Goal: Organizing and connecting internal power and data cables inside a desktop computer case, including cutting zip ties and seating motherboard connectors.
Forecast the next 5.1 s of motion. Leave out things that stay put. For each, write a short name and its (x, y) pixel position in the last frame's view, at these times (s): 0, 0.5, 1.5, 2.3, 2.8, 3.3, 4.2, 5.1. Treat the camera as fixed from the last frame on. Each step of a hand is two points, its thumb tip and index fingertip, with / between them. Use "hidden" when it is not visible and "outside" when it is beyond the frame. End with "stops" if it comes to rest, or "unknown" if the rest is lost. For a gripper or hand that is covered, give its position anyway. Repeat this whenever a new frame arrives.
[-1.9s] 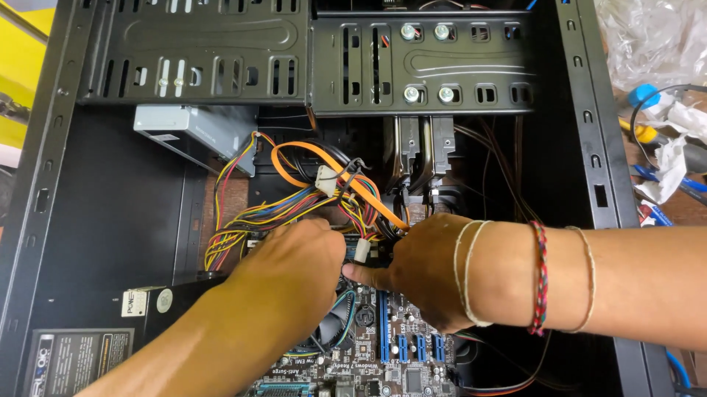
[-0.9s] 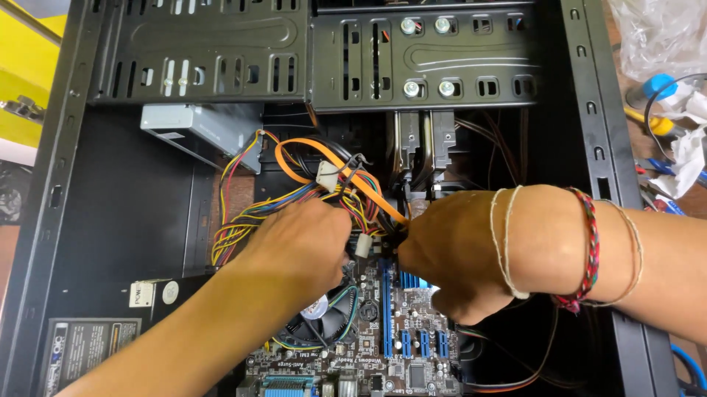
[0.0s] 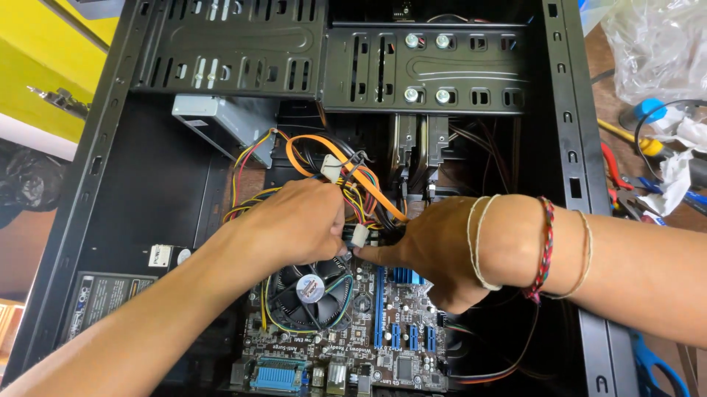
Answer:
multicolored power cable bundle: (263, 197) (261, 200) (263, 199) (271, 198) (278, 199) (275, 199) stops
left hand: (326, 242)/(313, 242) (323, 242)/(319, 232) (319, 239)/(327, 232) (342, 244)/(341, 229) (349, 256)/(347, 235) (344, 245)/(339, 229) (339, 245)/(334, 227) (335, 251)/(340, 243)
right hand: (447, 297)/(355, 253) (442, 297)/(345, 256) (422, 287)/(409, 277) (415, 279)/(407, 272) (412, 289)/(411, 275) (409, 280)/(397, 260) stops

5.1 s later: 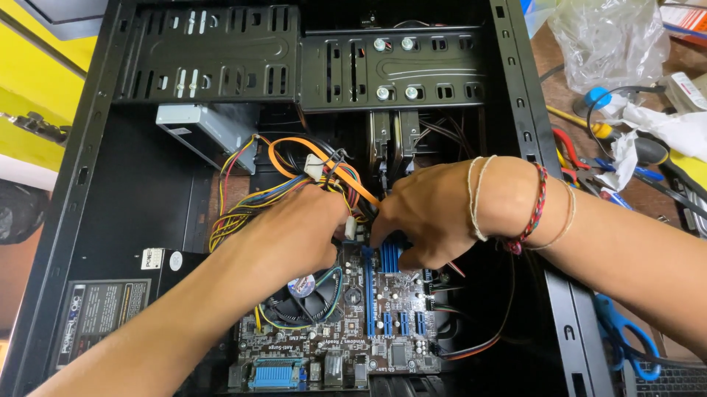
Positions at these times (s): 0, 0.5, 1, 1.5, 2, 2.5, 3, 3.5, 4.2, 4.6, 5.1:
left hand: (324, 246)/(327, 238) (331, 238)/(323, 224) (332, 232)/(320, 221) (328, 227)/(317, 224) (328, 234)/(324, 240) (320, 231)/(320, 214) (334, 229)/(331, 236) (334, 236)/(330, 234) (317, 226)/(325, 229) (317, 226)/(322, 236) (322, 238)/(325, 238)

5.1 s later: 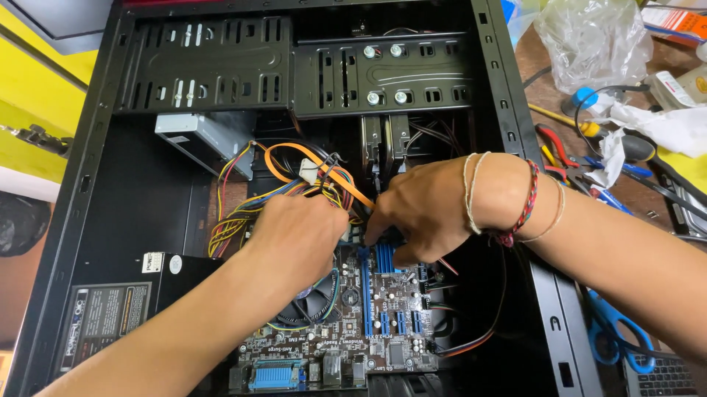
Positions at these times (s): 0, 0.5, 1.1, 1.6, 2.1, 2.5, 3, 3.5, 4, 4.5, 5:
left hand: (318, 240)/(320, 240) (317, 231)/(323, 240) (322, 239)/(319, 232) (322, 240)/(318, 230) (326, 246)/(315, 247) (324, 243)/(318, 239) (327, 255)/(320, 242) (325, 252)/(306, 249) (325, 245)/(310, 251) (324, 246)/(310, 249) (320, 238)/(307, 248)

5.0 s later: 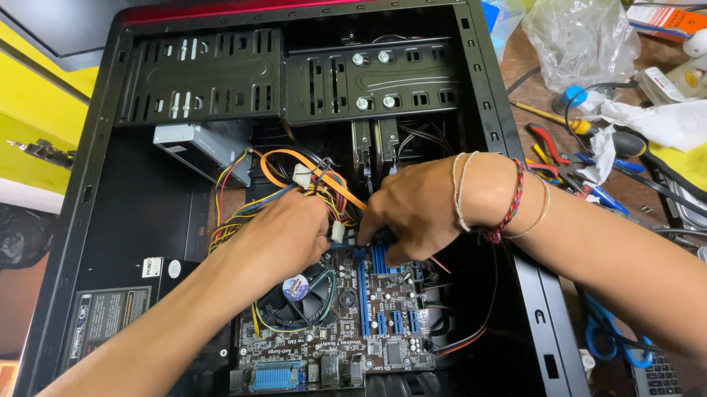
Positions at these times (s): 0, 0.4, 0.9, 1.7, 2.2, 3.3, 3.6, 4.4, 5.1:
left hand: (316, 241)/(302, 251) (318, 243)/(303, 253) (322, 250)/(310, 250) (323, 254)/(320, 255) (317, 253)/(322, 251) (329, 254)/(335, 256) (325, 251)/(330, 256) (329, 254)/(326, 260) (322, 247)/(320, 239)

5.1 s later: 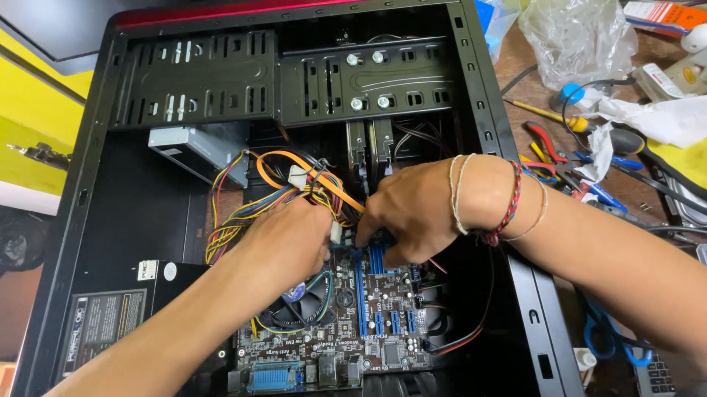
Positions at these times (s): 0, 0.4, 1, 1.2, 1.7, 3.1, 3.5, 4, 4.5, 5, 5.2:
multicolored power cable bundle: (256, 208) (259, 209) (255, 212) (252, 210) (212, 240) (247, 212) (249, 213) (242, 217) (250, 214) stops
left hand: (318, 248)/(316, 240) (320, 247)/(312, 237) (329, 250)/(322, 233) (318, 247)/(318, 237) (286, 246)/(290, 228) (264, 259)/(274, 262) (280, 267)/(280, 271) (268, 290)/(275, 289) (286, 318)/(291, 296) (277, 266)/(276, 275) (285, 274)/(281, 273)
right hand: (380, 258)/(363, 243) (380, 262)/(364, 247) (380, 262)/(366, 248) (376, 261)/(358, 247) (340, 269)/(335, 263) (324, 249)/(325, 248) (325, 245)/(335, 247) (327, 252)/(338, 250) (302, 271)/(335, 258) (315, 248)/(329, 255) (314, 246)/(327, 252)

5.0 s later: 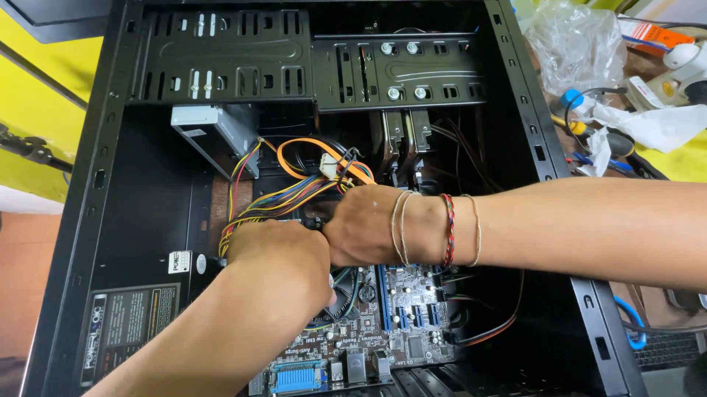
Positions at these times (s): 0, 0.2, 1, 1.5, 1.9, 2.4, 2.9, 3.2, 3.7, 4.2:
multicolored power cable bundle: (276, 202) (277, 201) (283, 199) (284, 197) (286, 197) (281, 199) (278, 201) (280, 200) (290, 196) (286, 196)
left hand: (314, 256)/(305, 266) (319, 265)/(308, 265) (326, 279)/(299, 262) (328, 278)/(297, 263) (326, 278)/(297, 258) (320, 265)/(306, 268) (329, 298)/(314, 278) (352, 301)/(315, 273) (331, 280)/(303, 266) (356, 247)/(333, 240)
right hand: (342, 239)/(353, 246) (340, 237)/(349, 244) (343, 227)/(348, 239) (340, 228)/(345, 239) (342, 223)/(349, 238) (342, 235)/(350, 247) (342, 248)/(365, 255) (340, 247)/(363, 249) (414, 243)/(404, 242) (422, 225)/(447, 208)

